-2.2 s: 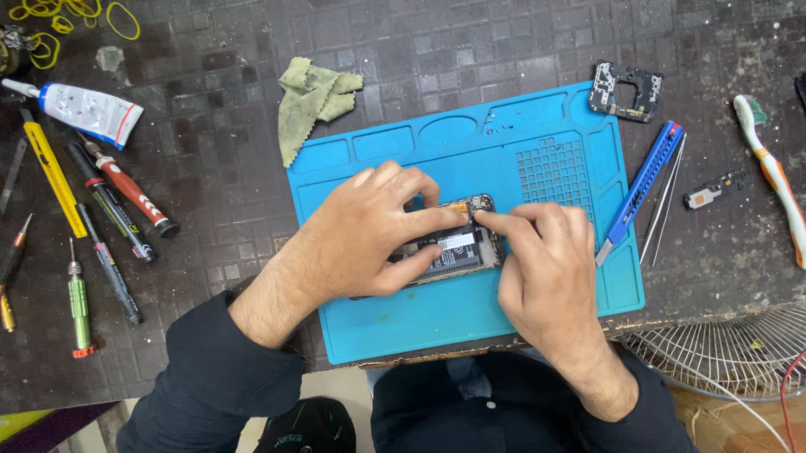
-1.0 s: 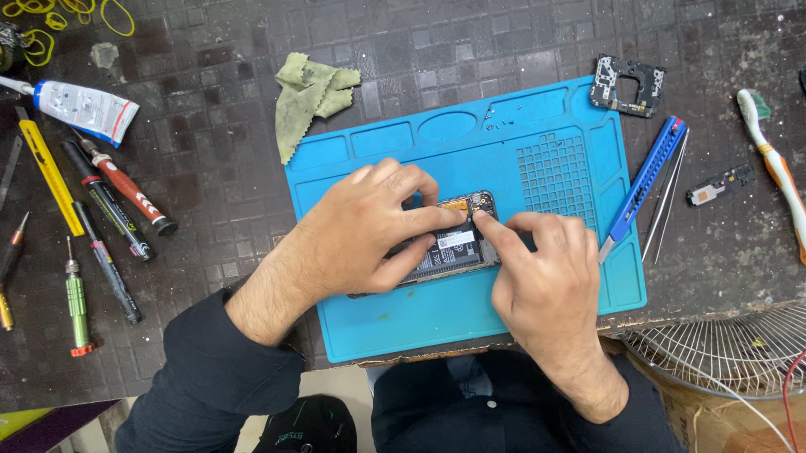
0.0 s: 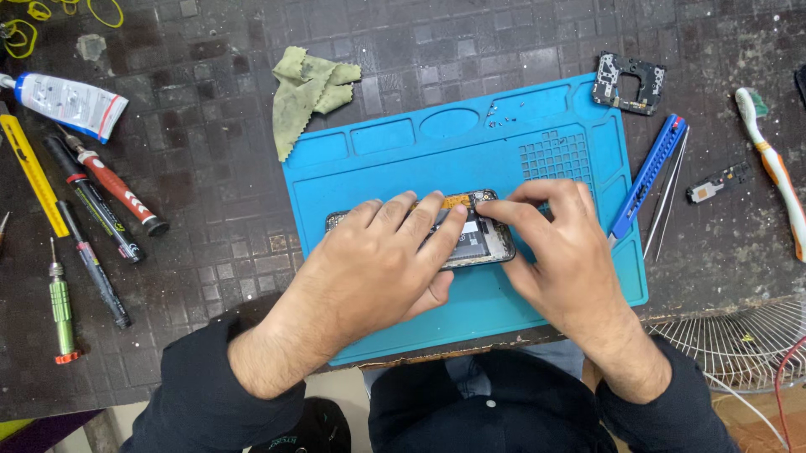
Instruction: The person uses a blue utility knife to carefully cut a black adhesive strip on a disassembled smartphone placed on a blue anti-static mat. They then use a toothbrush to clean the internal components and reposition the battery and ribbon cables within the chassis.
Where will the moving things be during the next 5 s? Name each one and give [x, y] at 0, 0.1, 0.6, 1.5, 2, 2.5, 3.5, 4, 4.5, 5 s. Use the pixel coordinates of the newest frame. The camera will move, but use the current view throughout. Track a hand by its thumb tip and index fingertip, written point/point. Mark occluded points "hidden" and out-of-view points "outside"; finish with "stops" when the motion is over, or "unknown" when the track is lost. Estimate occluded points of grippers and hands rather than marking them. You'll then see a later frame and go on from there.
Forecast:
disassembled smartphone: [422, 237] [423, 234] [431, 216] [432, 221] [433, 219] [433, 220] [431, 222] [428, 224] [421, 228] [408, 233]
left hand: [447, 274]/[453, 206] [448, 271]/[453, 205] [414, 222]/[426, 193] [411, 227]/[427, 200] [411, 225]/[427, 199] [415, 229]/[428, 201] [414, 226]/[425, 201] [413, 230]/[427, 206] [415, 237]/[440, 171] [403, 249]/[407, 135]
right hand: [507, 244]/[488, 203] [504, 242]/[485, 203] [505, 222]/[495, 191] [503, 223]/[497, 191] [506, 222]/[491, 193] [504, 219]/[491, 191] [510, 221]/[488, 194] [505, 225]/[491, 197] [499, 238]/[492, 209] [503, 247]/[488, 223]

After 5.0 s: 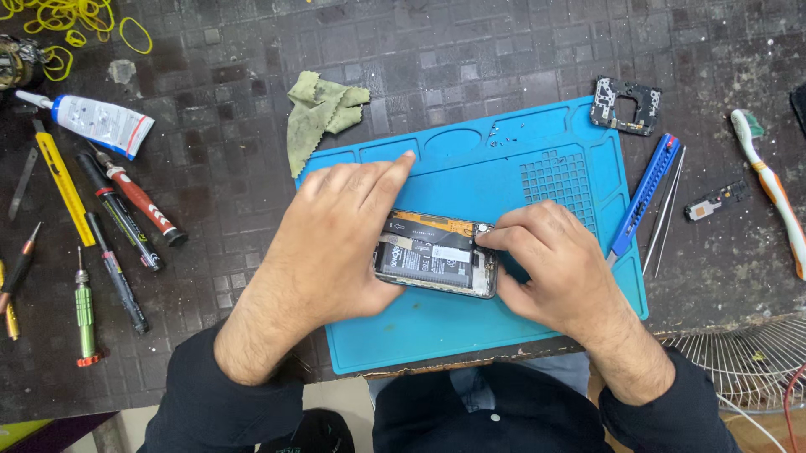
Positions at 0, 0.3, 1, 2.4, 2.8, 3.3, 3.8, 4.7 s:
disassembled smartphone: [409, 249] [407, 247] [425, 265] [442, 261] [443, 267] [445, 258] [410, 306] [433, 242]
left hand: [405, 265]/[406, 157] [376, 261]/[389, 184] [396, 267]/[424, 194] [454, 267]/[458, 233] [456, 274]/[460, 232] [457, 260]/[452, 189] [419, 305]/[467, 228] [413, 257]/[431, 208]
right hand: [502, 262]/[487, 239] [503, 261]/[487, 239] [475, 267]/[462, 225] [467, 253]/[446, 233] [464, 251]/[447, 250] [486, 229]/[463, 219] [465, 276]/[472, 264] [468, 249]/[490, 236]

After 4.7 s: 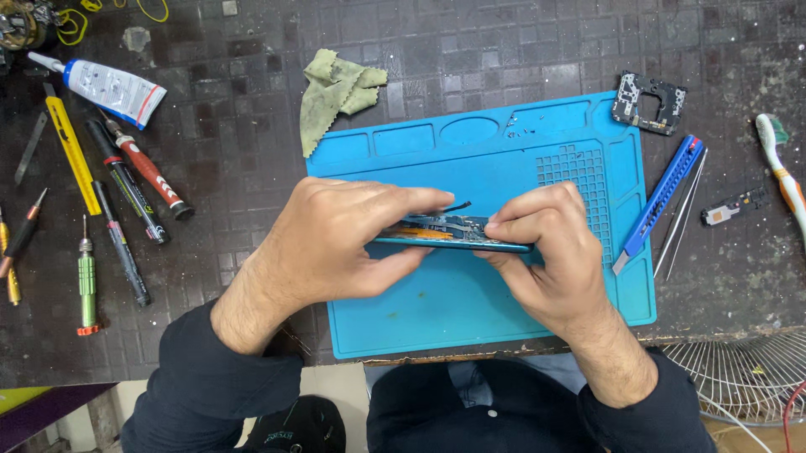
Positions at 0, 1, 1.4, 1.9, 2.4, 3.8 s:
left hand: [420, 247]/[442, 198] [428, 247]/[437, 224] stops
right hand: [475, 244]/[499, 231] [478, 239]/[498, 225] [479, 239]/[497, 222] [486, 248]/[497, 219] [484, 256]/[488, 225] [489, 254]/[479, 231]

